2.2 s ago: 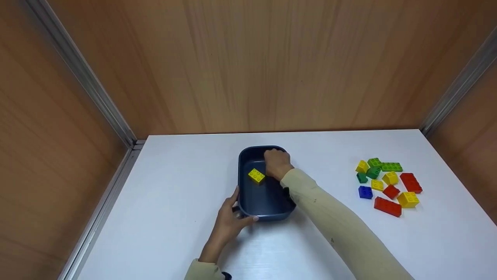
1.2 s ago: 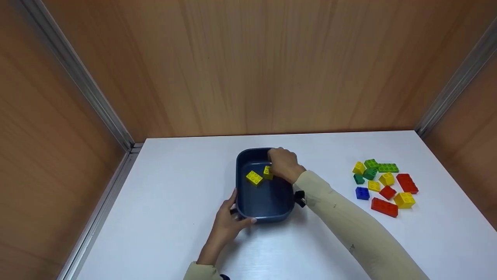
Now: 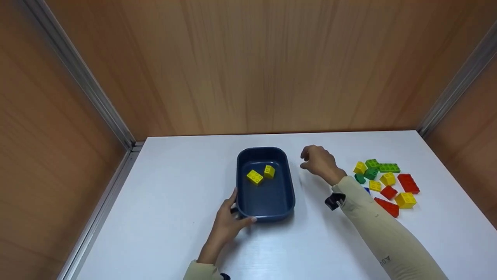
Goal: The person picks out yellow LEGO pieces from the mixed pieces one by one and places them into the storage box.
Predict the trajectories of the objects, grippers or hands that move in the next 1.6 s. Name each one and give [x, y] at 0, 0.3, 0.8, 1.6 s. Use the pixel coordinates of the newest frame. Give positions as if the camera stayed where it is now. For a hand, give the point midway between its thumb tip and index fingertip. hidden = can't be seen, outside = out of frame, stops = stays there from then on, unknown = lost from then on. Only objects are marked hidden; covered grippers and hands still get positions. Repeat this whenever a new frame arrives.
right hand: [298, 163] [304, 165] [313, 167] [337, 168]

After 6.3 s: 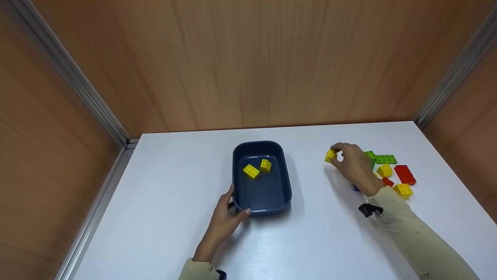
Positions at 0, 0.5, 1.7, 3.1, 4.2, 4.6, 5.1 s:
small yellow LEGO brick: [331, 156] [314, 155] [281, 159] [255, 163] [248, 178] stops
right hand: [328, 155] [312, 154] [276, 158] [248, 164] [245, 177] stops

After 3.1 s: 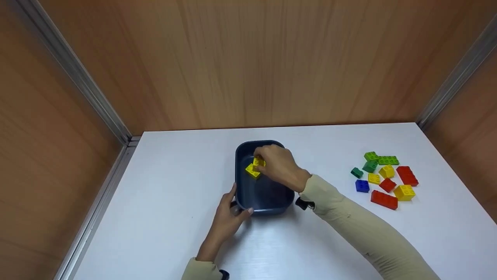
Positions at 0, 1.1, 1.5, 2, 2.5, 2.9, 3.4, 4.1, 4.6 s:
small yellow LEGO brick: [259, 163] [251, 177] [251, 179] [250, 180] [254, 186] [258, 188] [259, 184] stops
right hand: [251, 163] [248, 176] [247, 176] [248, 174] [250, 179] [252, 181] [256, 175] [273, 168] [292, 169]

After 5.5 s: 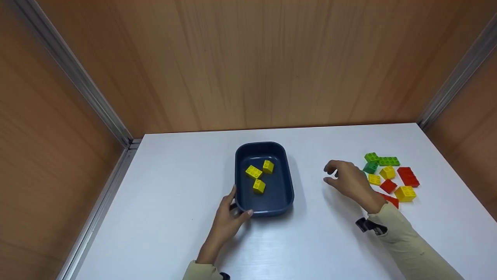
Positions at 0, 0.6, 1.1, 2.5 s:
right hand: [321, 176] [332, 176] [347, 175] [372, 180]

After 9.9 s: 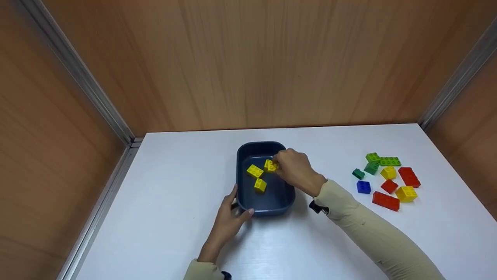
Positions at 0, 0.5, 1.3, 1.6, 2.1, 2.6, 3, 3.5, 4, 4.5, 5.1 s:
flat square yellow LEGO brick: [273, 166] [267, 168] [266, 175] [266, 177] [266, 179] [267, 180] [267, 181] [268, 181] [269, 182] stops
right hand: [270, 167] [264, 169] [265, 171] [265, 172] [264, 174] [265, 174] [264, 173] [267, 175] [266, 177] [267, 178] [268, 169]

